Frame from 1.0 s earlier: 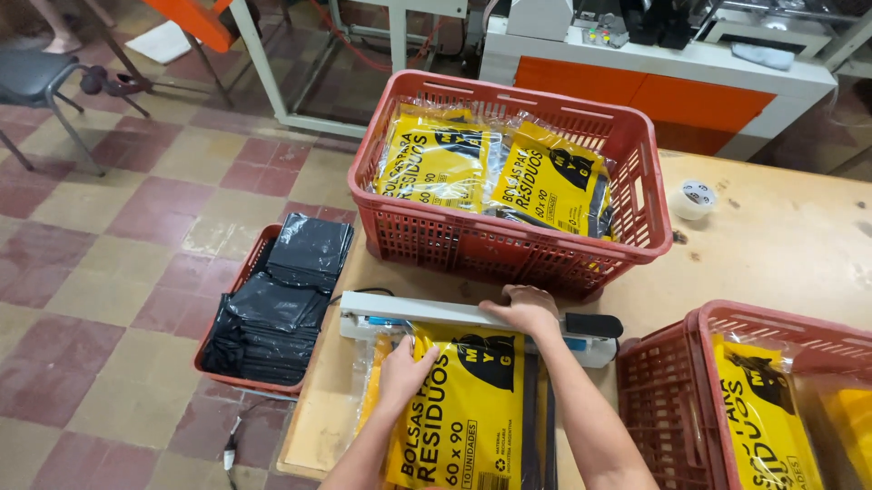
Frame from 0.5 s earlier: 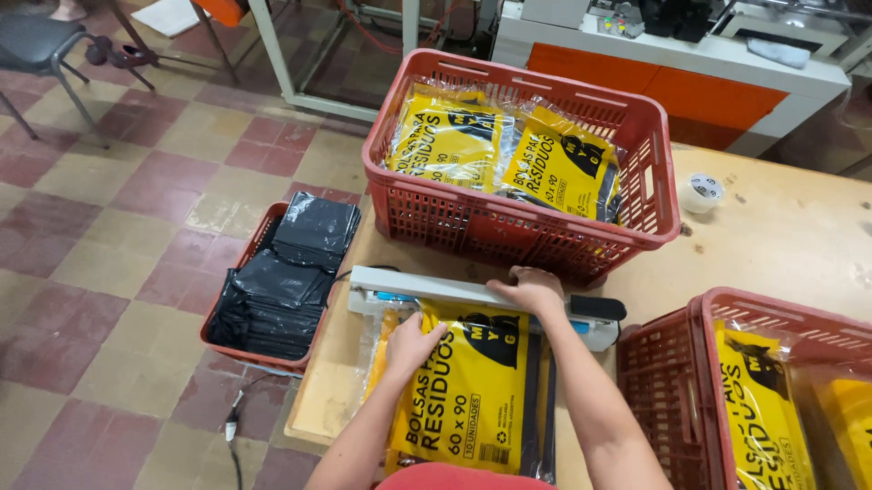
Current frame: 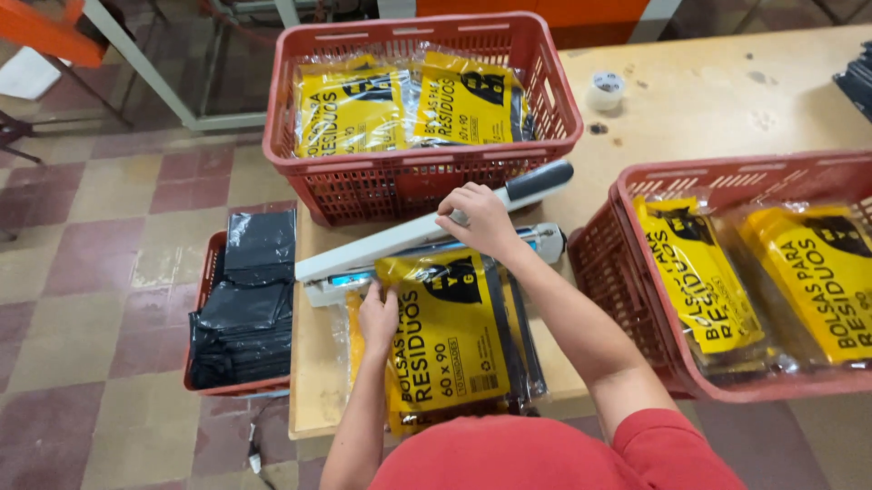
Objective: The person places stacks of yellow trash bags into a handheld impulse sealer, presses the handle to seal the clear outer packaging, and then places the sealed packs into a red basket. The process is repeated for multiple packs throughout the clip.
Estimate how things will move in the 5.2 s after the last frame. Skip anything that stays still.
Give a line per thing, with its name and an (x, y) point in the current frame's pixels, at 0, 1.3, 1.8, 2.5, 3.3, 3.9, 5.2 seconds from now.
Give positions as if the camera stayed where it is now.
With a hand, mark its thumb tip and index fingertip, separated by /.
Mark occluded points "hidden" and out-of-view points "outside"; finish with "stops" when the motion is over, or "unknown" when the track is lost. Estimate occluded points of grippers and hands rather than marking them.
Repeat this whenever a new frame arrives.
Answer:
yellow trash bag pack: (447, 331) (434, 351) (432, 341) (354, 86) (361, 103) stops
yellow trash bag pack: hidden (474, 390) (474, 390) (474, 390) (447, 343) (445, 342) (445, 329)
left hand: (396, 288)/(392, 285) (367, 351)/(382, 342) (339, 341)/(355, 327) (329, 346)/(322, 331) (389, 320)/(370, 314) (372, 317)/(370, 319) (370, 287)/(372, 291)
right hand: (438, 218)/(442, 217) (459, 306)/(489, 298) (459, 363)/(450, 352) (444, 143)/(450, 128) (491, 276)/(501, 266) (487, 265)/(488, 262) (440, 225)/(452, 227)

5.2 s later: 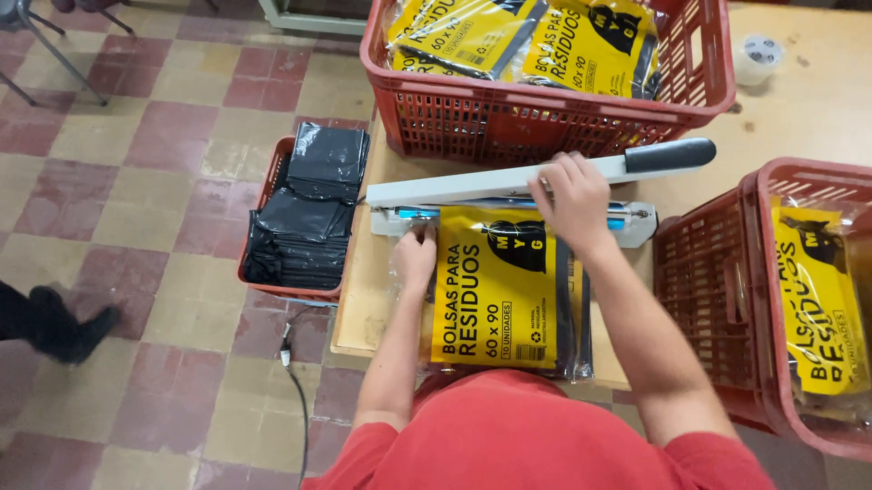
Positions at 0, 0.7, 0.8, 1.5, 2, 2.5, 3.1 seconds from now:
white impulse sealer arm with dark grip: (540, 177) (516, 200) (518, 198) (511, 202) (519, 202) (546, 181) (546, 181)
yellow trash bag pack: (501, 290) (496, 298) (496, 296) (502, 293) (496, 295) (512, 293) (485, 297)
left hand: (433, 229)/(432, 234) (441, 238)/(440, 252) (447, 243)/(444, 255) (460, 250)/(449, 261) (466, 250)/(448, 257) (472, 259)/(473, 264) (415, 240)/(417, 235)
right hand: (528, 181)/(540, 185) (500, 184)/(522, 188) (500, 187)/(525, 195) (499, 189)/(525, 197) (511, 170)/(523, 176) (567, 243)/(580, 226) (527, 293)/(542, 306)

